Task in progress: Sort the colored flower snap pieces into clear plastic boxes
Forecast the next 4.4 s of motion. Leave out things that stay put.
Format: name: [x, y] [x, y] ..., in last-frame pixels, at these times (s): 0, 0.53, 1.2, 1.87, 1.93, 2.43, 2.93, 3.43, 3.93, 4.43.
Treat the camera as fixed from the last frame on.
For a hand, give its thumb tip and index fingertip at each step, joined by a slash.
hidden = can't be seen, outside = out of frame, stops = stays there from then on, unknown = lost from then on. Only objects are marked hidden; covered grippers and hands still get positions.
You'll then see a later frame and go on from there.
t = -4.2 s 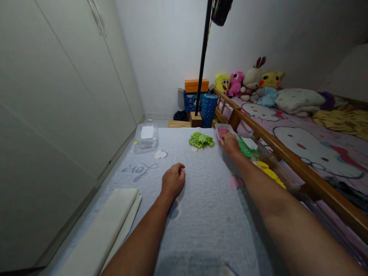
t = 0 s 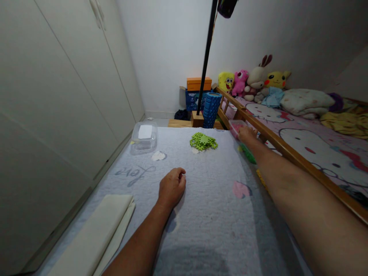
pile of lime green snap pieces: [204, 142] [204, 142] [201, 141] [201, 158] [203, 161] [203, 160] [203, 168] [207, 182] [200, 183] [204, 188]
left hand: [182, 177]/[185, 174] [182, 176]/[185, 173] [182, 176]/[185, 173] [180, 174]/[183, 171] [179, 173]/[183, 171] [177, 172]/[181, 171] [177, 172]/[182, 170] [178, 173]/[182, 171] [188, 175]/[188, 166] [196, 176]/[197, 170]
right hand: [234, 132]/[236, 134] [229, 137]/[227, 135] [200, 141]/[208, 133] [201, 158]/[200, 152] [202, 152]/[201, 150] [189, 144]/[195, 132] [189, 162]/[191, 155] [209, 166]/[207, 160] [209, 175]/[207, 172] [201, 165]/[200, 162]

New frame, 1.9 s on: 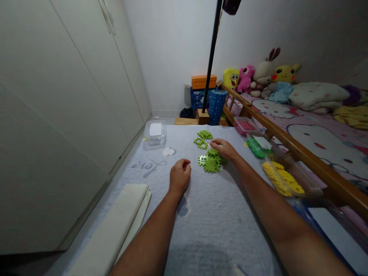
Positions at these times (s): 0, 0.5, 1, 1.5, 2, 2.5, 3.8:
pile of lime green snap pieces: [210, 156] [209, 156] [210, 163] [214, 175] [208, 176] [211, 181] [211, 187]
left hand: [188, 167]/[191, 165] [186, 166]/[190, 165] [186, 166]/[190, 164] [187, 167]/[190, 165] [197, 168]/[196, 161] [204, 170]/[204, 164] [166, 143]/[166, 139]
right hand: [209, 147]/[208, 146] [196, 140]/[201, 129] [197, 157]/[198, 151] [216, 160]/[214, 155] [216, 169]/[214, 166] [208, 159]/[207, 157] [225, 164]/[223, 169]

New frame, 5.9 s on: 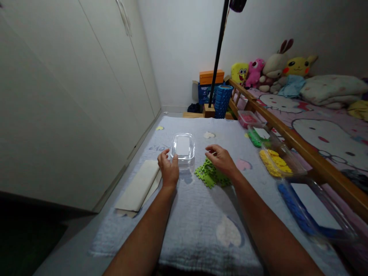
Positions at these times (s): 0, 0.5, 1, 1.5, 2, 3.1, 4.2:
clear plastic box: [183, 151] [186, 155] [187, 161] [188, 162] [188, 162] [187, 164] [186, 169]
clear lid with white label: [183, 145] [185, 150] [187, 155] [188, 156] [188, 157] [186, 159] [183, 161]
left hand: [175, 156]/[170, 150] [175, 162]/[172, 153] [175, 161]/[173, 156] [172, 158]/[175, 157] [173, 160]/[176, 153] [172, 154]/[175, 155] [175, 158]/[172, 164]
right hand: [206, 154]/[204, 151] [196, 150]/[197, 146] [200, 147]/[200, 143] [202, 147]/[200, 142] [201, 147]/[201, 141] [199, 153]/[201, 150] [196, 154]/[201, 150]

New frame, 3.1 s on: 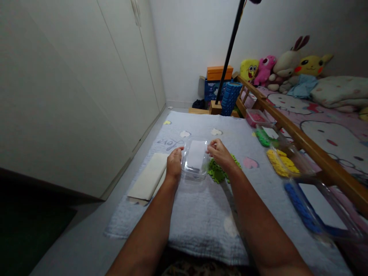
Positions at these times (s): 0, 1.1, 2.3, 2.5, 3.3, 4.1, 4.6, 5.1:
clear lid with white label: [196, 154] [196, 155] [217, 132] [215, 133] [210, 136] stops
lime green snap piece: hidden hidden hidden hidden hidden [234, 162] [203, 164] [201, 166]
left hand: [182, 148]/[184, 149] [184, 152]/[181, 159] [184, 156]/[180, 151] [183, 154]/[180, 150] [186, 151]/[182, 149] stops
right hand: [208, 149]/[210, 146] [207, 149]/[211, 146] [223, 128]/[228, 127] unknown

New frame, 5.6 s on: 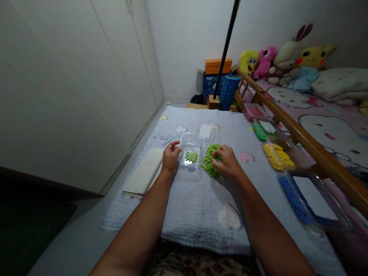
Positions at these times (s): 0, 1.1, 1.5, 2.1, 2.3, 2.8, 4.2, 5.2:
lime green snap piece: [216, 157] [192, 159] [193, 161] [193, 161] [193, 161] hidden hidden hidden
lime green snap piece: hidden hidden hidden [213, 147] [213, 148] [198, 153] [194, 159] hidden
lime green snap piece: hidden hidden [213, 170] [213, 170] [213, 170] [213, 170] [211, 161] hidden
right hand: [213, 160]/[212, 159] [193, 156]/[188, 156] [211, 145]/[208, 141] [218, 147]/[215, 146] [220, 148]/[217, 147] [203, 149]/[200, 148] [208, 165]/[208, 156] [218, 143]/[216, 141]

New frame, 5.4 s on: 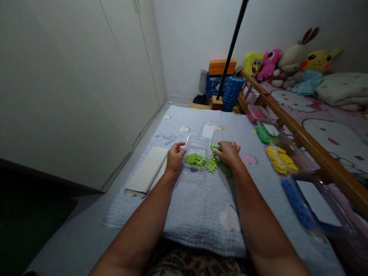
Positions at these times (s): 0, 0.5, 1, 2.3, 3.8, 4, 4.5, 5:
lime green snap piece: [215, 150] [216, 145] [197, 146] hidden hidden hidden hidden hidden
lime green snap piece: [211, 166] [211, 166] [211, 166] [211, 168] [199, 150] hidden hidden hidden
lime green snap piece: hidden hidden hidden hidden [216, 159] [217, 159] [213, 164] [212, 150]
right hand: [217, 150]/[217, 146] [219, 148]/[216, 146] [202, 149]/[198, 148] [211, 174]/[209, 166] [217, 153]/[216, 147] [216, 163]/[217, 157] [213, 170]/[211, 161] [212, 154]/[209, 147]

